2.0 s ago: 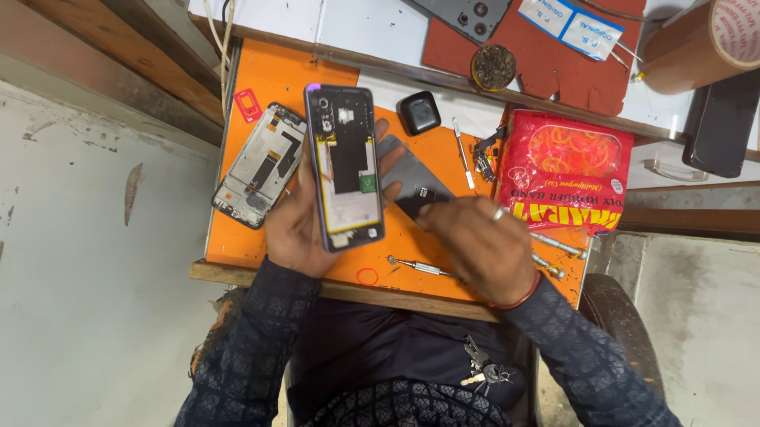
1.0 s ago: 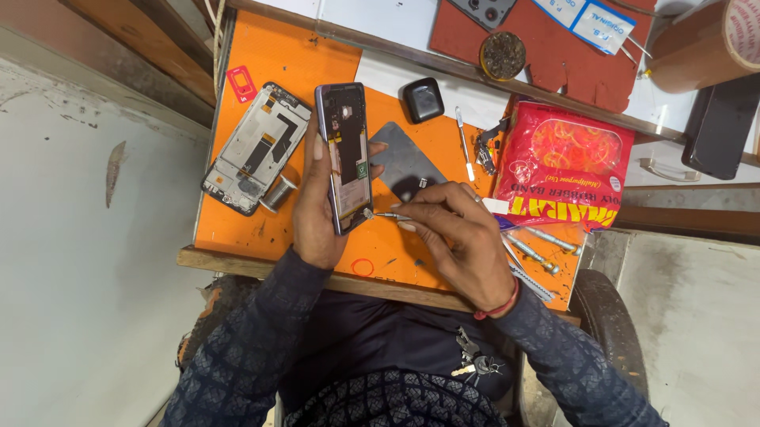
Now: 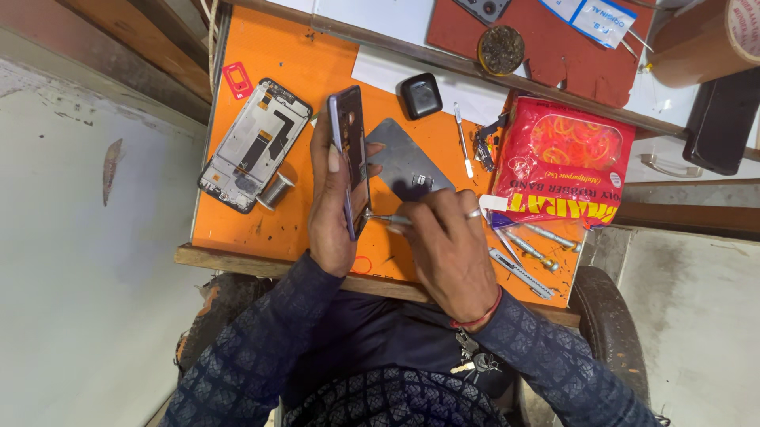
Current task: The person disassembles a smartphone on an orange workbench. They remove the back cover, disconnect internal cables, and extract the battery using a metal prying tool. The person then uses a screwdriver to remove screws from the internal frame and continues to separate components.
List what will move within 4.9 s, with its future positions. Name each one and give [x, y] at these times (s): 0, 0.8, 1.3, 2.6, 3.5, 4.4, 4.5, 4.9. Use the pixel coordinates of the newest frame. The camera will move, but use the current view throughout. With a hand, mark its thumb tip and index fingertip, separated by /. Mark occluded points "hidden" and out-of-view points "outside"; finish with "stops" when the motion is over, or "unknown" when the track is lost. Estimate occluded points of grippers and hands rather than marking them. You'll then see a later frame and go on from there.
smartphone body with battery: [349, 161] [349, 163] [348, 163] [344, 160] [347, 160] [377, 167] [387, 173] [400, 175]
purple and black phone frame: [350, 154] [350, 155] [348, 155] [344, 152] [346, 150] [380, 160] [388, 165] [402, 168]
metal prying tool: [398, 219] [402, 217] [402, 218] [416, 207] [404, 213] [458, 171] stops
left hand: [326, 153]/[328, 107] [326, 153]/[327, 112] [327, 157]/[327, 114] [312, 155]/[320, 108] [306, 149]/[356, 122] [373, 182]/[347, 100] [390, 197]/[355, 102] [409, 215]/[365, 104]
right hand: [409, 230]/[403, 210] [406, 223]/[408, 192] [409, 231]/[405, 195] [427, 220]/[418, 192] [403, 223]/[407, 207] [389, 252]/[409, 189] [381, 260]/[402, 193] [386, 257]/[407, 188]

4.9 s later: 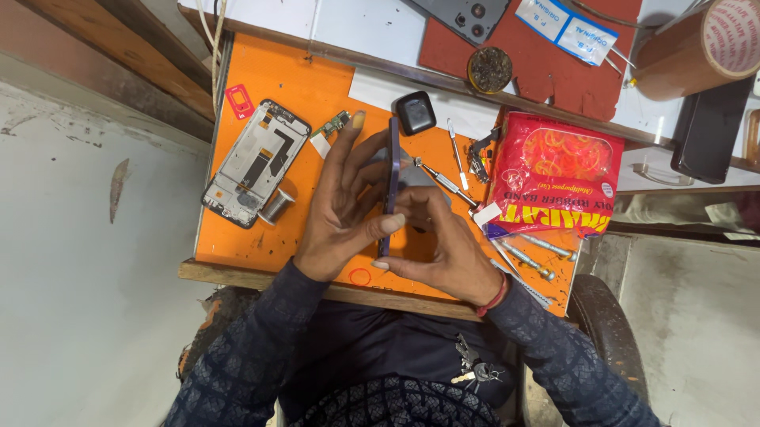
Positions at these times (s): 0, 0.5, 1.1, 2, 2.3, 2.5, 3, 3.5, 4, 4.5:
smartphone body with battery: [391, 186] [378, 177] [368, 176] [389, 194] stops
purple and black phone frame: [392, 179] [380, 171] [366, 169] [387, 185] [391, 187] [392, 187] [389, 187] [391, 187] stops
left hand: [399, 224]/[355, 120] [381, 203]/[340, 111] [391, 198]/[345, 126] [378, 220]/[373, 152] [383, 223]/[401, 175] [384, 229]/[395, 163] [377, 229]/[384, 146] [381, 231]/[390, 157] [382, 232]/[394, 158] [392, 233]/[398, 162]
right hand: [380, 266]/[398, 199] [380, 257]/[405, 184] [379, 243]/[414, 177] [408, 224]/[405, 192] [419, 229]/[403, 201] [416, 232]/[404, 203] [409, 236]/[398, 211] [406, 225]/[402, 211] [400, 232]/[399, 217] [400, 233]/[406, 217]

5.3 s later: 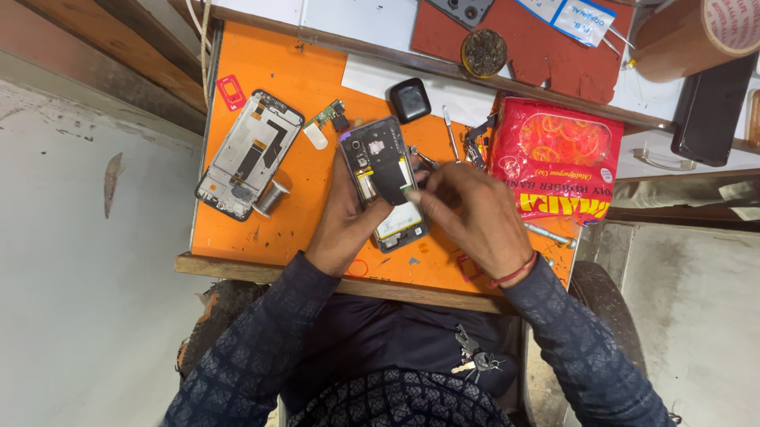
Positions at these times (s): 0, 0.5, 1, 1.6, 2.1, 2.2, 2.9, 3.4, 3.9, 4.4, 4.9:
smartphone body with battery: [382, 184] [377, 181] [381, 184] [386, 183] [382, 178] [378, 180] [380, 184] [390, 190] [409, 177] stops
purple and black phone frame: [381, 174] [376, 173] [380, 175] [387, 176] [383, 171] [379, 172] [381, 176] [401, 183] [428, 168] [432, 170] [444, 165]
left hand: [394, 199]/[361, 126] [397, 194]/[353, 125] [401, 193]/[359, 126] [393, 207]/[363, 120] [372, 193]/[395, 143] [359, 194]/[389, 144] [361, 192]/[394, 149] [385, 216]/[401, 152] [419, 225]/[380, 123] [415, 219]/[377, 122] [417, 217]/[376, 122]
right hand: [416, 199]/[435, 195] [419, 204]/[427, 194] [414, 197]/[424, 197] [418, 194]/[423, 189] [422, 190]/[430, 193] [423, 194]/[432, 199] [422, 199]/[429, 203] [426, 191]/[423, 200] [463, 204]/[453, 155] [465, 218]/[446, 167] [475, 201]/[467, 152]

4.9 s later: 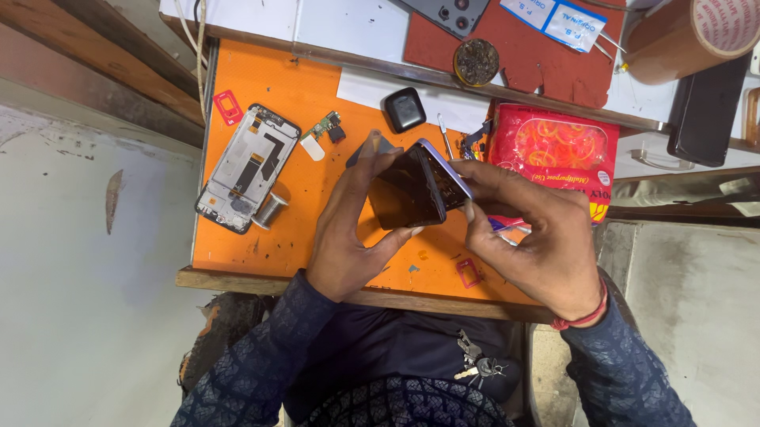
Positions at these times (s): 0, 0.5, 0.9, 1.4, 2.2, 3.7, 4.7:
smartphone body with battery: [404, 191] [419, 188] [413, 197] [414, 201] [420, 210] [414, 204] [419, 211]
purple and black phone frame: [442, 178] [445, 176] [449, 186] [443, 185] [446, 188] [466, 198] [453, 200]
left hand: [416, 229]/[371, 137] [421, 235]/[355, 122] [422, 239]/[360, 124] [420, 239]/[363, 126] [425, 248]/[377, 133] [412, 232]/[370, 132] [414, 226]/[379, 139]
right hand: [474, 214]/[465, 165] [479, 205]/[460, 174] [461, 220]/[440, 192] [440, 231]/[427, 198] [434, 230]/[435, 205] [464, 197]/[466, 177] [439, 209]/[428, 188]

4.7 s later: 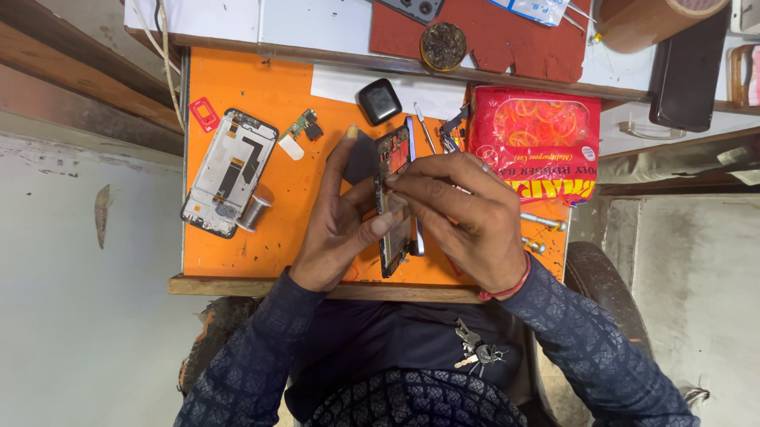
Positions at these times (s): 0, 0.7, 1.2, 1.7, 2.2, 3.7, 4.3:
smartphone body with battery: [393, 203] [397, 207] [394, 203] [394, 205] [390, 202] [354, 175] [367, 188]
left hand: [390, 219]/[350, 134] [393, 223]/[352, 137] [387, 217]/[345, 137] [391, 219]/[350, 138] [383, 212]/[341, 136] [328, 178]/[324, 124] [325, 176]/[362, 148]
right hand: [412, 199]/[398, 179] [413, 198]/[409, 182] [413, 192]/[408, 177] [415, 191]/[409, 179] [436, 159]/[433, 149] [409, 182]/[412, 164] [395, 188]/[393, 162]

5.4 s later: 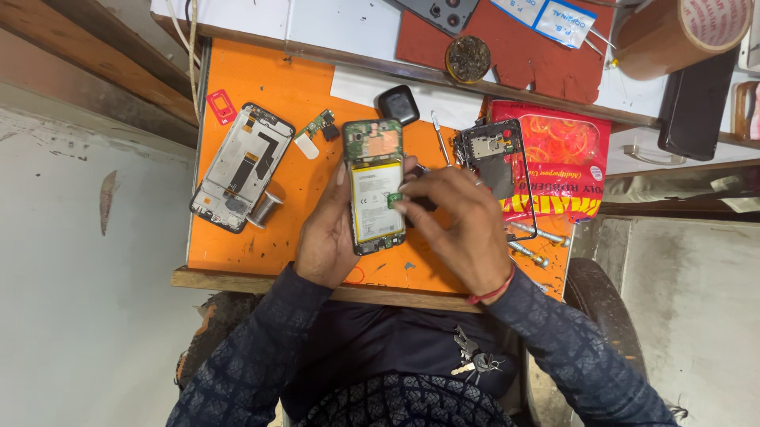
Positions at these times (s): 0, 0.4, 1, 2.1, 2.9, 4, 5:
smartphone body with battery: [376, 186] [373, 186] [373, 186] [361, 194] [362, 193] [359, 194] [341, 207]
left hand: [337, 171]/[383, 147] [342, 175]/[382, 146] [349, 177]/[380, 145] [380, 190]/[389, 172] [359, 178]/[378, 155] [343, 171]/[367, 143] [339, 205]/[360, 158]
right hand: [402, 210]/[408, 193] [399, 208]/[400, 192] [399, 211]/[402, 192] [395, 213]/[403, 204] [398, 204]/[402, 185] [397, 205]/[400, 189] [394, 215]/[386, 206]

